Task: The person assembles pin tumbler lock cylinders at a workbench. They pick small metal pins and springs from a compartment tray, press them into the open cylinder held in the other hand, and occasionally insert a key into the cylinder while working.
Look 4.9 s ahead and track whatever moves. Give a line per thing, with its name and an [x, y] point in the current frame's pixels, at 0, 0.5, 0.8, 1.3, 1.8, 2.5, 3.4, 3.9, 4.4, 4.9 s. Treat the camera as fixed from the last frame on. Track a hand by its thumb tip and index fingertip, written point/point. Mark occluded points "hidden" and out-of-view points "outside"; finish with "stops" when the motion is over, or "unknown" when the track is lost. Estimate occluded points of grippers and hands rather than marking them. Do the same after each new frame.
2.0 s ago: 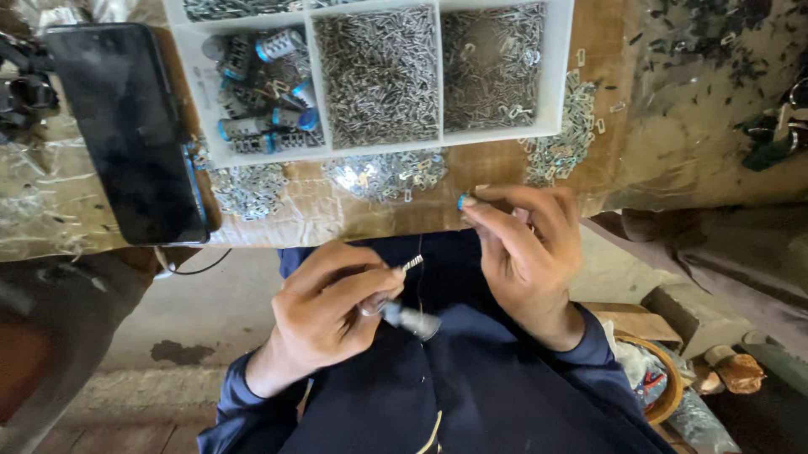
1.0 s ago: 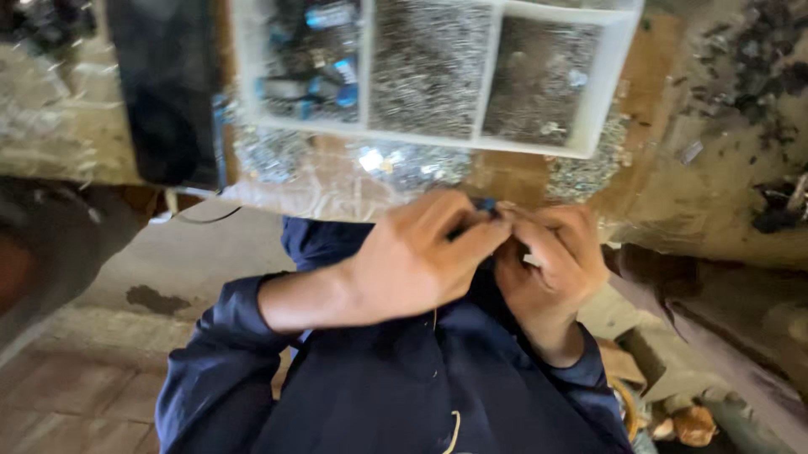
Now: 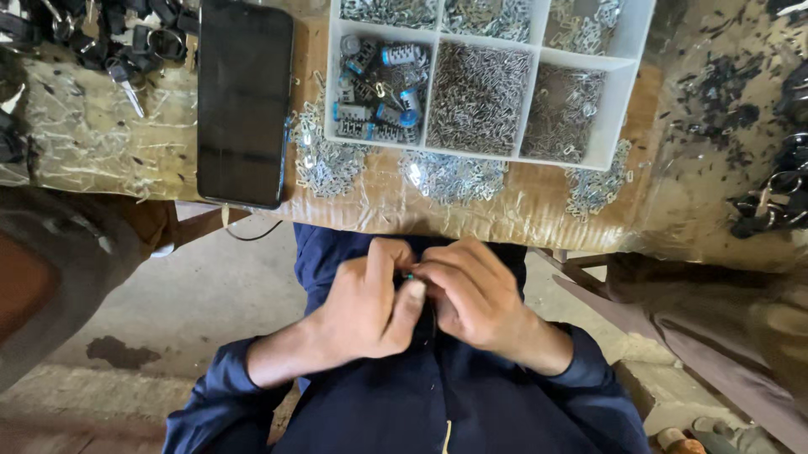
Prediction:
grey lock cylinder with blue cap: hidden hidden hidden [545, 81] [525, 89] [528, 89] [517, 98] [507, 119] [496, 123] [526, 92]
left hand: [409, 284]/[403, 259] [320, 92]/[299, 50] [390, 106]/[388, 97] [466, 123]/[476, 89] [477, 119]/[464, 106] [488, 112]/[487, 92] [486, 111]/[490, 87] [481, 120]/[468, 109] [486, 121]/[459, 126] [494, 104]/[485, 91]
right hand: [432, 277]/[427, 263] [523, 198]/[561, 154] [479, 81]/[485, 62] [544, 72]/[539, 39] [524, 110]/[535, 64] [517, 112]/[546, 58] [513, 111]/[537, 71] [501, 130]/[522, 102] [496, 133]/[510, 111] [515, 113]/[545, 64]

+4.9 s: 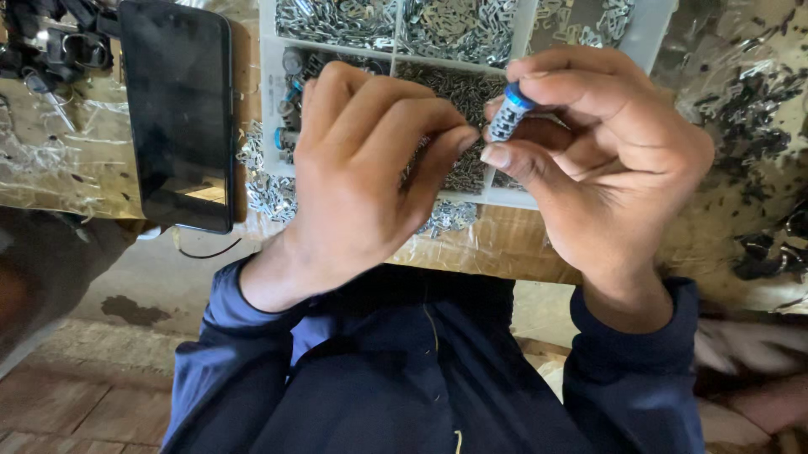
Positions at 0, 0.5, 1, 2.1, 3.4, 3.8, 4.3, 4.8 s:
grey lock cylinder with blue cap: [509, 115] [490, 141] [520, 103] [515, 103] [513, 108] [490, 133] [483, 132] [493, 125]
left hand: [470, 128]/[456, 117] [471, 147]/[458, 132] [478, 128]/[466, 111] [469, 128]/[460, 115] [468, 129]/[458, 117] [462, 140]/[451, 120] [465, 128]/[449, 107] [449, 136]/[441, 129]
right hand: [496, 137]/[531, 84] [482, 153]/[507, 129] [500, 127]/[543, 72] [498, 127]/[536, 65] [499, 133]/[533, 79] [490, 147]/[516, 101] [487, 134]/[503, 102] [489, 130]/[517, 91]

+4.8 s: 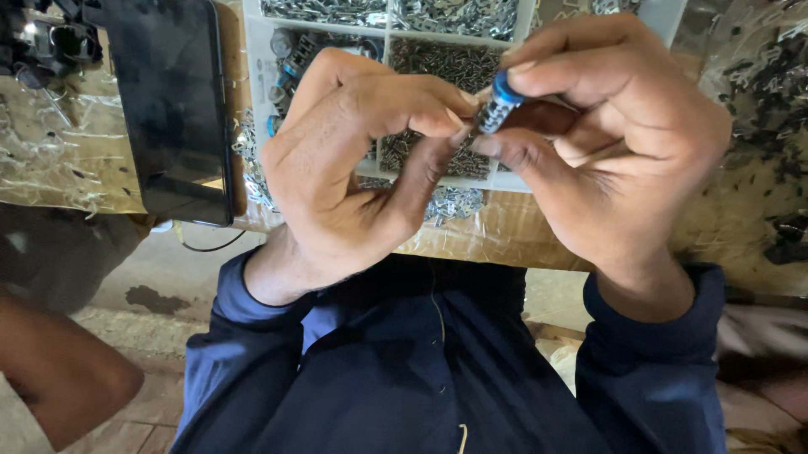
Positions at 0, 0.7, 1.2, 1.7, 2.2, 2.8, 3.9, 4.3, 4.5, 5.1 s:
grey lock cylinder with blue cap: [499, 105] [491, 123] [495, 112] [493, 119] [497, 129] [507, 78] [519, 280] [524, 272] [539, 276] [656, 211]
left hand: [452, 118]/[441, 111] [456, 132]/[450, 121] [457, 135]/[455, 122] [451, 134]/[452, 117] [463, 139]/[451, 99] [421, 91]/[415, 67] unknown
right hand: [494, 110]/[524, 66] [476, 135]/[506, 99] [488, 130]/[515, 82] [485, 133]/[518, 91] [482, 144]/[530, 104] [484, 98]/[531, 20] [501, 297]/[534, 271] [506, 288]/[546, 263] [517, 291]/[559, 268] [619, 223]/[685, 211]

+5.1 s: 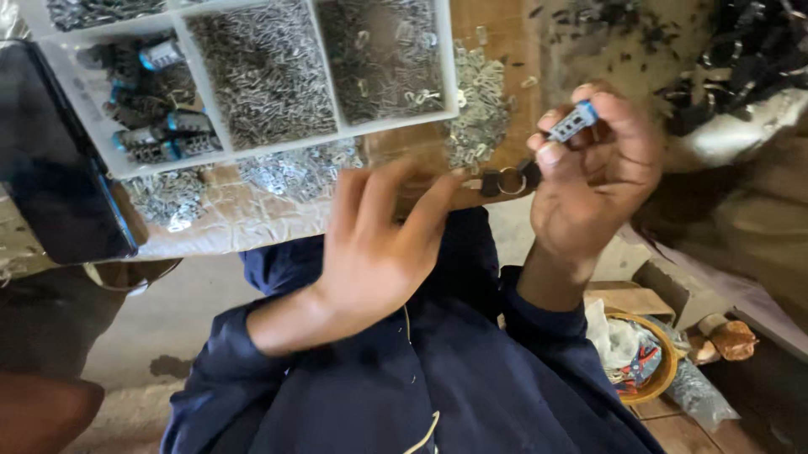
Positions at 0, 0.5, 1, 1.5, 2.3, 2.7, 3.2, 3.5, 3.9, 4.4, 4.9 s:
grey lock cylinder with blue cap: [572, 122] [605, 126] [486, 263] [448, 259] [439, 259] [420, 290] [412, 292] [417, 319] [505, 275] [482, 273] [418, 263]
left hand: [423, 213]/[442, 187] [398, 242]/[412, 214] [426, 231]/[432, 190] [386, 232]/[386, 224] [413, 262]/[419, 254] [417, 300]/[400, 275] [401, 305]/[401, 285] [425, 320]/[425, 274] [425, 218]/[419, 190] [407, 238]/[416, 217] [289, 247]/[295, 233]
right hand: [544, 147]/[597, 113] [574, 152]/[637, 104] [474, 292]/[498, 248] [438, 287]/[459, 246] [429, 281]/[436, 240] [428, 310]/[423, 275] [418, 312]/[409, 269] [426, 338]/[411, 296] [500, 306]/[509, 252] [472, 299]/[485, 250] [416, 290]/[419, 245]

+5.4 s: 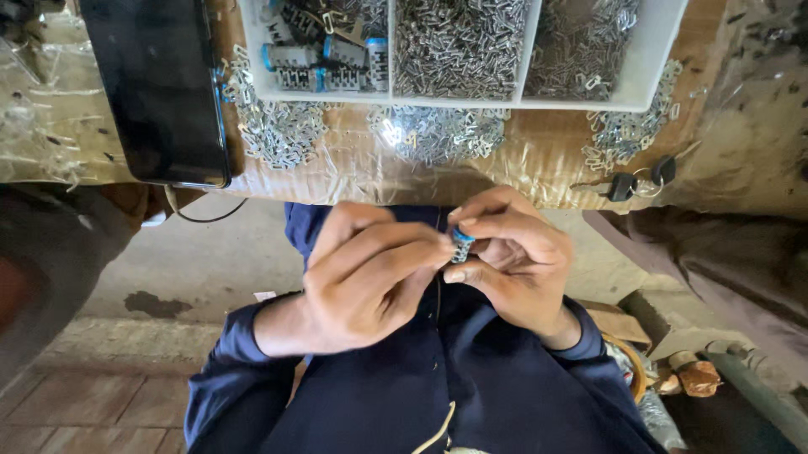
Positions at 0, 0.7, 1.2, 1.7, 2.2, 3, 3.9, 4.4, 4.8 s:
grey lock cylinder with blue cap: [461, 246] [431, 273] [469, 261] [469, 246] [442, 286] [465, 244] [467, 264] [460, 266] [454, 259]
left hand: [429, 249]/[431, 245] [420, 280]/[415, 243] [383, 209]/[353, 165] [396, 235]/[401, 230] [435, 287]/[439, 261] [436, 267]/[450, 256] [376, 173]/[329, 125] [385, 180]/[331, 119] [389, 181]/[340, 125]
right hand: [450, 271]/[464, 225] [436, 298]/[430, 256] [466, 288]/[472, 242] [458, 271]/[475, 225] [452, 291]/[453, 251] [453, 278]/[463, 236] [458, 284]/[466, 244] [453, 282]/[460, 246] [454, 282]/[457, 247]

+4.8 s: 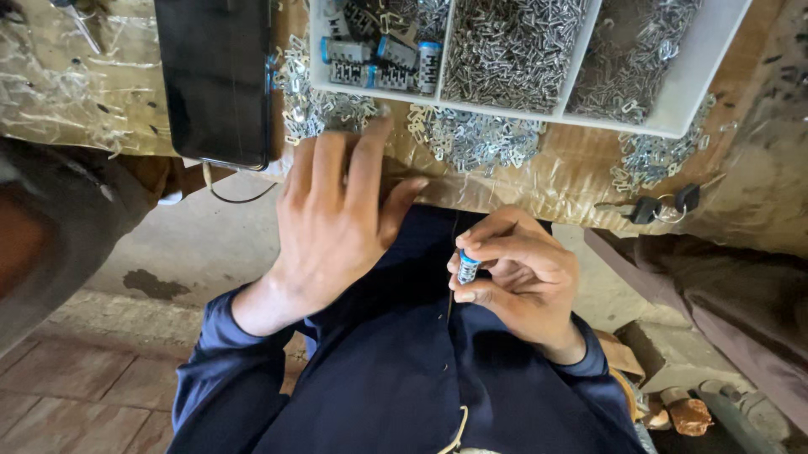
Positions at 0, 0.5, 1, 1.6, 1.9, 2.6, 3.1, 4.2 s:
grey lock cylinder with blue cap: [467, 266] [471, 267] [458, 273] [496, 262] [495, 283] [518, 262] [472, 291] [469, 251]
black-headed keys on a ring: [667, 207] [667, 207] [667, 207] [667, 207] [667, 207] [667, 207] [667, 207] [359, 243]
left hand: [412, 182]/[373, 123] [411, 195]/[377, 122] [371, 231]/[389, 213] [482, 279]/[493, 272] [494, 285]/[515, 248] [480, 268]/[500, 265] [472, 302]/[488, 286] [415, 256]/[402, 243]
right hand: [465, 289]/[472, 255] [462, 293]/[475, 257] [453, 295]/[464, 256] [482, 288]/[498, 246] [493, 303]/[504, 269] [504, 286]/[528, 245] [478, 305]/[485, 266] [480, 251]/[472, 231]

